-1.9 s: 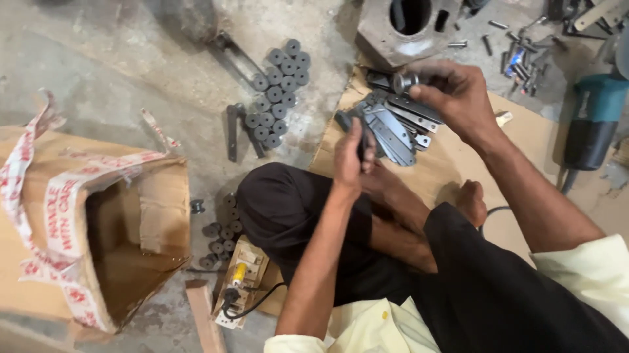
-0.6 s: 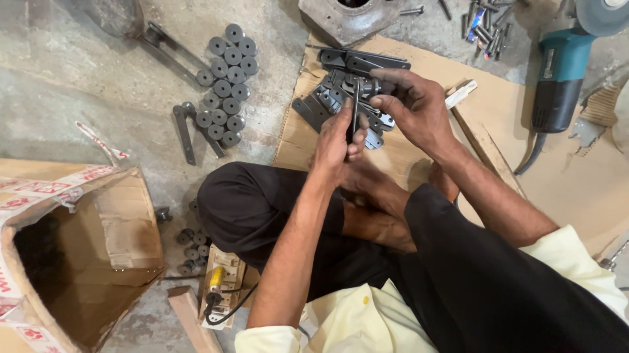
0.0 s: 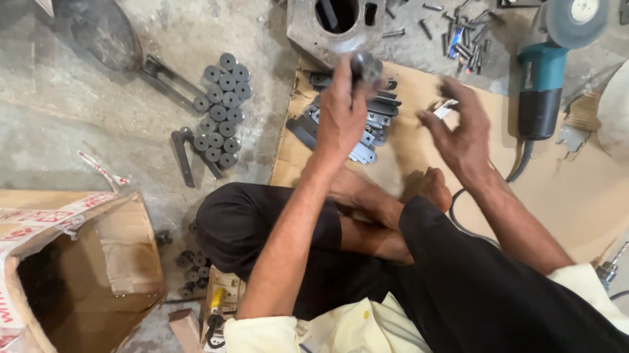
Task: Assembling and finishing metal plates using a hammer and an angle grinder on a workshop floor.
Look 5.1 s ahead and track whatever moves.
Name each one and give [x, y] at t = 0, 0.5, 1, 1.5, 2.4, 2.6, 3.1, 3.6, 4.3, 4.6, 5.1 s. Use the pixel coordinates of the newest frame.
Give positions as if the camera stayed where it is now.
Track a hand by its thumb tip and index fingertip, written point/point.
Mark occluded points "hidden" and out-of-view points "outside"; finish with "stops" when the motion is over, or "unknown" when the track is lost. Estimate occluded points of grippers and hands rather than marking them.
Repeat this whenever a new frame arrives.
wooden-handled hammer: [445, 111] [462, 137] [495, 84] [479, 92] [476, 122] [477, 149] [478, 106] stops
flat metal plate with pin: [355, 78] [356, 31] [356, 30] [357, 25] [374, 57] [377, 72] [378, 84] [361, 84] [355, 66] [351, 60] [350, 61]
round metal roller: [369, 69] [365, 24] [365, 22] [367, 16] [385, 55] [390, 81] [394, 86] [382, 67] [370, 42] [363, 36] [363, 34]
flat metal plate with holes: hidden hidden hidden hidden hidden hidden hidden hidden [384, 97] [393, 82] [379, 72]
left hand: [369, 74]/[369, 49] [357, 37]/[365, 5] [359, 27]/outside [353, 30]/outside [362, 57]/[367, 32] [367, 81]/[365, 64] [377, 92]/[369, 77] [368, 84]/[368, 82] [348, 73]/[356, 84] [348, 71]/[358, 81] [348, 69]/[357, 79]
right hand: [417, 119]/[439, 82] [459, 141]/[467, 128] [469, 123]/[525, 65] [456, 127]/[477, 77] [467, 134]/[493, 102] [474, 159]/[495, 137] [399, 115]/[417, 75] [383, 75]/[390, 53] [412, 103]/[414, 100] [424, 59]/[420, 60] [378, 57]/[375, 64]

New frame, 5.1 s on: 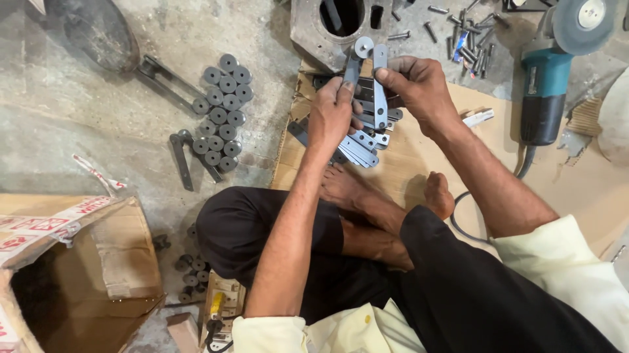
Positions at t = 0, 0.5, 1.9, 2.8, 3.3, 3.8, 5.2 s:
wooden-handled hammer: [478, 120] [478, 120] [472, 154] [440, 69] [403, 79] [438, 178] [438, 178]
teal angle grinder: [548, 73] [548, 73] [548, 73] [548, 73] [548, 73] [548, 73] [475, 146]
flat metal plate with pin: [351, 75] [348, 79] [342, 81] stops
round metal roller: [364, 47] hidden hidden hidden hidden [353, 57] hidden
flat metal plate with holes: [380, 86] [375, 80] [353, 75] [350, 74] [347, 77] [333, 73] [344, 77]
left hand: [349, 83]/[358, 92] [348, 84]/[356, 95] [354, 88]/[354, 113] [350, 85]/[345, 104] [348, 87]/[346, 109] [322, 75]/[320, 104] [327, 92]/[330, 101]
right hand: [380, 72]/[377, 77] [370, 66]/[373, 68] [464, 155]/[493, 144] [420, 81]/[439, 68] [406, 88]/[423, 74] [520, 144]/[545, 136] [495, 150]/[460, 136]

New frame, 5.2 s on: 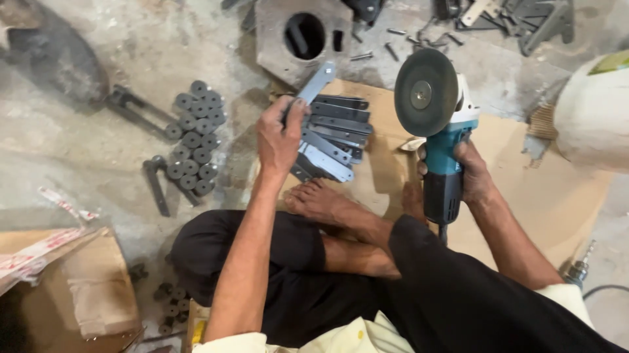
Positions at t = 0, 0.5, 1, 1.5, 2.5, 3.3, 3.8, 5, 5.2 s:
teal angle grinder: [442, 142] [448, 127] [431, 99] [419, 105] [401, 115] [428, 109] [393, 124] [407, 116] [447, 119]
flat metal plate with holes: [313, 87] [314, 84] [312, 92] [314, 93] [308, 100] [312, 95] [309, 100] [315, 93] [315, 92]
right hand: [463, 145]/[430, 135] [462, 119]/[437, 122] [417, 121]/[460, 88] [403, 127]/[444, 91] [393, 133]/[431, 93] [416, 127]/[459, 100] [393, 138]/[428, 97] [402, 127]/[438, 95] [448, 113]/[459, 102]

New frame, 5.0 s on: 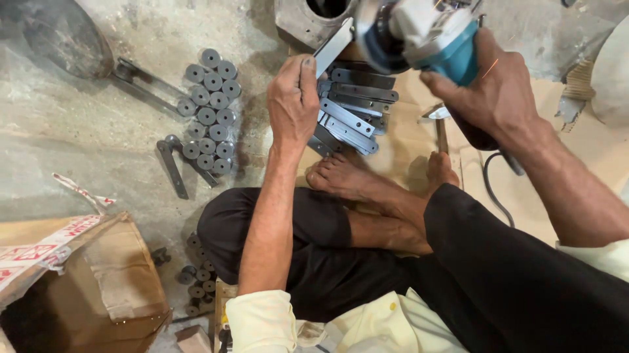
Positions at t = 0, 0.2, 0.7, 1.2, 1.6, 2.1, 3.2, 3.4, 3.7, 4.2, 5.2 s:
wooden-handled hammer: [441, 135] [441, 135] [441, 135] [441, 135] [441, 135] [501, 94] [538, 40] [459, 39] [419, 52] [438, 35] [418, 58]
teal angle grinder: [452, 57] [493, 62] [553, 80] [550, 63] [544, 52] stops
left hand: [308, 60]/[315, 61] [305, 62]/[314, 68] [321, 63]/[327, 82] [319, 64]/[325, 73] [311, 64]/[317, 68] [317, 66]/[316, 73] [319, 66]/[317, 73] [317, 60]/[316, 73] [316, 59]/[318, 68] [315, 60]/[315, 68] [315, 61]/[318, 72]
right hand: [427, 85]/[469, 46] [478, 67]/[488, 56] [591, 79]/[521, 85] [521, 91]/[536, 83] [473, 148]/[495, 134] [508, 106]/[497, 113] [472, 81]/[473, 64] [444, 91]/[455, 84] [443, 96]/[451, 85] [441, 99]/[460, 90] [438, 101]/[447, 99]

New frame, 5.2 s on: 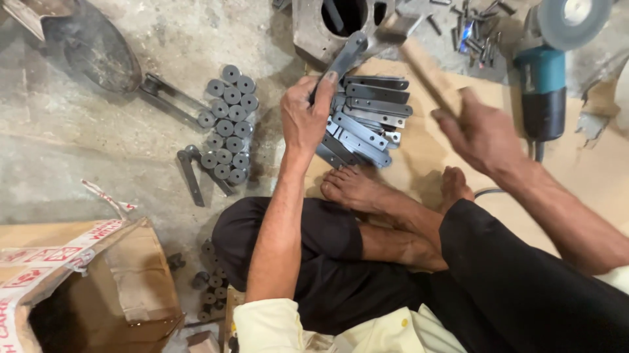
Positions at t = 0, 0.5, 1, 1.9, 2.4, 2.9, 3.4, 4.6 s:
wooden-handled hammer: [429, 75] [499, 55] [445, 79] [479, 96] [515, 137] stops
flat metal plate with pin: [337, 67] [340, 66] [342, 73] [347, 70] [397, 122] [399, 140] hidden hidden
flat metal plate with holes: [341, 63] [345, 61] [346, 68] [349, 65] [385, 107] [385, 127] hidden hidden
left hand: [329, 76]/[331, 87] [334, 78]/[330, 90] [333, 79]/[331, 90] [335, 84]/[342, 95] [364, 119]/[368, 147] [388, 142]/[395, 152] [322, 93]/[337, 92] [384, 119]/[393, 106]
right hand: [447, 116]/[456, 114] [459, 105]/[474, 103] [450, 111]/[456, 103] [472, 127]/[490, 117] [432, 102]/[426, 71] [415, 96]/[403, 110] [327, 193]/[320, 186] [406, 133]/[398, 130]

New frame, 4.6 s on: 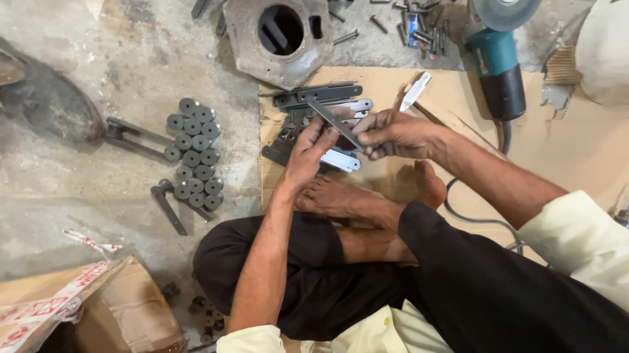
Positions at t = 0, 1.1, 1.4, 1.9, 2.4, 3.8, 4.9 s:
wooden-handled hammer: [442, 123] [442, 123] [442, 123] [442, 123] [442, 123] hidden [325, 74]
flat metal plate with holes: [335, 124] [304, 107] [299, 96] [280, 81] [279, 80] [289, 78] [285, 80]
left hand: [335, 130]/[343, 115] [310, 112]/[314, 100] [295, 98]/[311, 97] [282, 93]/[297, 102] [280, 93]/[296, 103] [278, 75]/[278, 63] [278, 77]/[277, 68]
right hand: [363, 138]/[356, 136] [415, 53]/[409, 34] [408, 53]/[404, 46] [286, 50]/[293, 47] unknown

